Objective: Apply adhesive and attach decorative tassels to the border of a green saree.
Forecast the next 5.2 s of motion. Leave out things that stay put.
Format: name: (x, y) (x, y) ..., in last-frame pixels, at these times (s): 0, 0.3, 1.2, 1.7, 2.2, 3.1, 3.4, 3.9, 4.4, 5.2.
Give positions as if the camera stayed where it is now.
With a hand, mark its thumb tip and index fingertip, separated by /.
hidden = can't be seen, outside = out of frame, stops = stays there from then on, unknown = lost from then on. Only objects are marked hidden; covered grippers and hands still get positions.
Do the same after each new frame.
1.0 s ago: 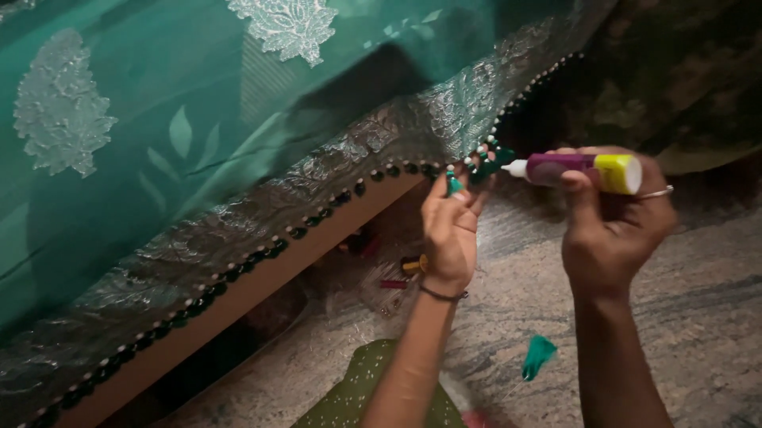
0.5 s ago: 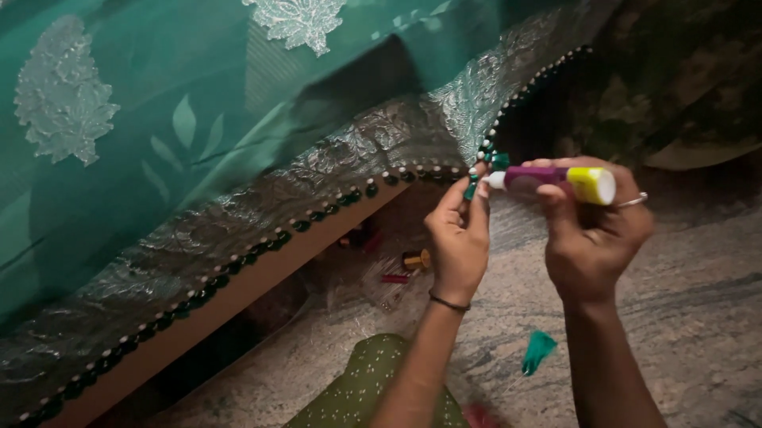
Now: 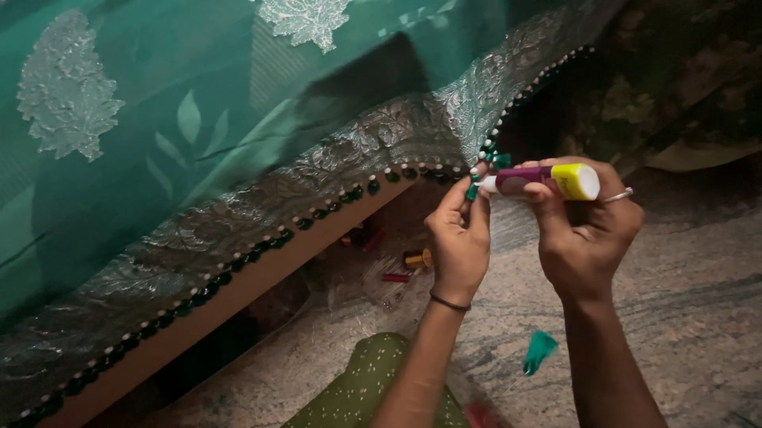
purple and yellow glue bottle: (541, 182) (561, 178) (579, 168) (577, 173) (549, 180) (537, 187) (547, 184) (520, 192) (512, 202) (506, 197)
green saree with silver tasseled border: (276, 122) (277, 124) (270, 134) (271, 127) (278, 122) (276, 117) (272, 116) (272, 111) (276, 108) (289, 99)
left hand: (487, 192)/(484, 164) (463, 192)/(465, 174) (374, 179)/(394, 166) (362, 212)/(417, 192) (370, 215)/(431, 193) (378, 212)/(428, 192) (377, 209)/(434, 184) (390, 205)/(432, 186) (392, 202)/(435, 182) (398, 196)/(439, 166)
right hand: (532, 180)/(547, 169) (558, 171)/(569, 169) (588, 159)/(592, 160) (576, 166)/(589, 160) (539, 178)/(554, 169) (529, 185)/(539, 179) (540, 183)/(554, 172) (509, 190)/(523, 176) (504, 203)/(521, 184) (497, 195)/(511, 183)

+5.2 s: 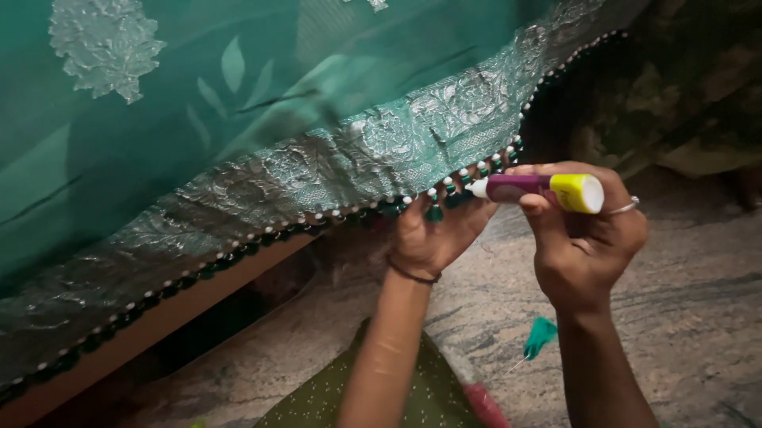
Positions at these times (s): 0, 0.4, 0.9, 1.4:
purple and yellow glue bottle: (538, 190) (533, 198) (516, 200) (511, 240)
right hand: (530, 188)/(544, 176) (528, 195)/(540, 183) (503, 202)/(519, 186) (493, 256)/(523, 226)

